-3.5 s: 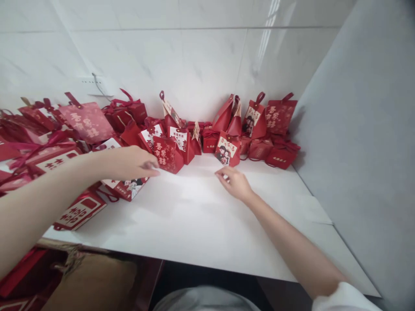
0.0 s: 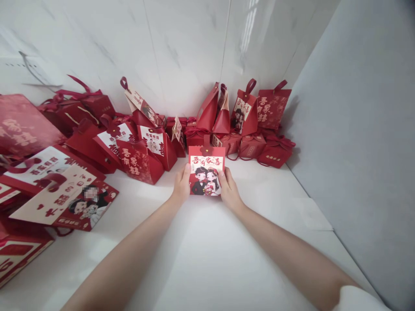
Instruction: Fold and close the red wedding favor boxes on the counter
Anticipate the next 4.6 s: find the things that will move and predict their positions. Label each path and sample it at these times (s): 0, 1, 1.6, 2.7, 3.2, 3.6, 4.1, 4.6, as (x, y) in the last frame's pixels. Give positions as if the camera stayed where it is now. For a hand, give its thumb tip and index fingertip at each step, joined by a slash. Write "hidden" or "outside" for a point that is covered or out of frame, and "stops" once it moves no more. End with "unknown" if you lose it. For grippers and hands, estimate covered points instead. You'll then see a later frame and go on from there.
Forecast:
red favor box with cartoon bride and groom: (206, 172) (206, 171) (207, 171) (208, 163) stops
left hand: (188, 164)/(198, 163) (192, 165)/(198, 164) (193, 166)/(197, 163) (190, 164)/(197, 159) (211, 187)/(193, 152) (212, 186)/(190, 152) (211, 185)/(204, 165) (211, 187)/(202, 163)
right hand: (220, 170)/(215, 169) (219, 171)/(215, 170) (218, 171)/(215, 170) (204, 188)/(214, 166) (212, 182)/(217, 166) (214, 183)/(218, 167) stops

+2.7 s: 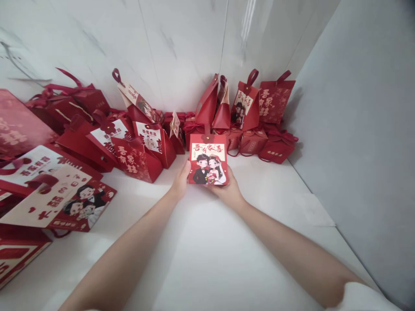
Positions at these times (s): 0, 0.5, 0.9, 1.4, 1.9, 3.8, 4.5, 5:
red favor box with cartoon bride and groom: (208, 160) (210, 156) (211, 156) (209, 157) (210, 158) (203, 168) (213, 166) (205, 171)
left hand: (189, 161)/(197, 156) (211, 185)/(192, 149) (212, 183)/(189, 148) (212, 183)/(203, 162) (211, 184)/(202, 160) (194, 168)/(205, 157) (215, 192)/(205, 154) (197, 175)/(204, 155)
right hand: (204, 185)/(214, 162) (212, 179)/(218, 163) (214, 180)/(218, 164) (217, 179)/(218, 162) (216, 179)/(217, 162) (212, 184)/(211, 162) (223, 173)/(213, 176) (211, 184)/(211, 158)

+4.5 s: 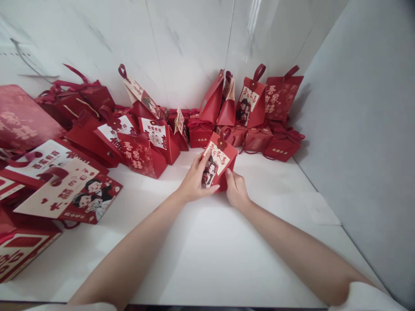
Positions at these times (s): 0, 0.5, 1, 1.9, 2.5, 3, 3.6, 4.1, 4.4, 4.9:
red favor box with cartoon bride and groom: (218, 162) (210, 167) (210, 167) (210, 167) (211, 167) (210, 167) (210, 167) (204, 157) (209, 159) (208, 165)
left hand: (219, 188)/(210, 150) (202, 171)/(208, 151) stops
right hand: (227, 169)/(217, 172) (216, 180)/(216, 155) stops

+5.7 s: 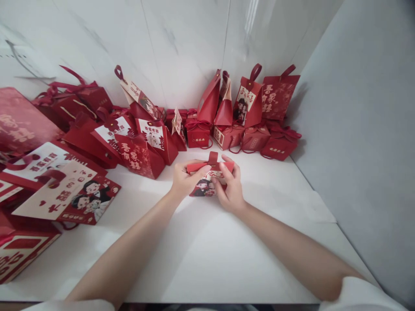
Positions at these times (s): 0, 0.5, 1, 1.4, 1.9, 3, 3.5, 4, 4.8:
red favor box with cartoon bride and groom: (207, 178) (208, 177) (205, 174) (213, 178) (213, 181) (206, 171) (218, 166) (220, 168) (203, 156)
left hand: (210, 166)/(209, 165) (208, 159)/(208, 164) (205, 157)/(205, 161) (211, 165)/(211, 165) (213, 162)/(211, 165) unknown
right hand: (217, 179)/(221, 162) (212, 177)/(212, 157) (210, 177)/(208, 159) (216, 167)/(225, 152) (219, 161)/(220, 149) (225, 176)/(224, 149) unknown

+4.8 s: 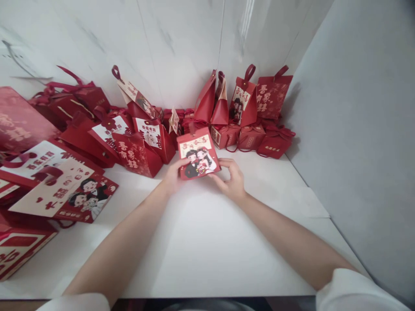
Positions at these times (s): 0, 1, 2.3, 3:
red favor box with cartoon bride and groom: (198, 155) (207, 175) (207, 178) (207, 180)
left hand: (191, 159)/(197, 157) (189, 156)/(200, 163) (190, 161)/(191, 175) (194, 156)/(201, 161)
right hand: (213, 174)/(216, 164) (229, 169)/(213, 155) (221, 150)/(218, 152) (217, 159)/(208, 142)

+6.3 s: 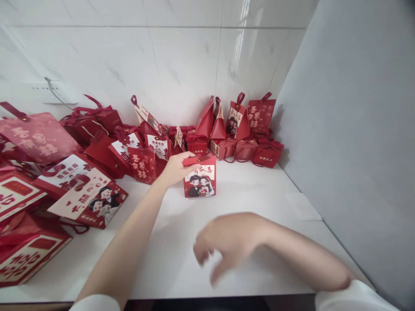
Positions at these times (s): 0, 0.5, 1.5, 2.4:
red favor box with cartoon bride and groom: (200, 177) (199, 171) (212, 181) (213, 182)
left hand: (198, 165)/(196, 159) (187, 165)/(193, 164) (199, 173)/(195, 158) (200, 174)/(195, 159)
right hand: (197, 250)/(196, 244) (214, 170)/(215, 163) (226, 174)/(230, 160) (234, 171)/(233, 165)

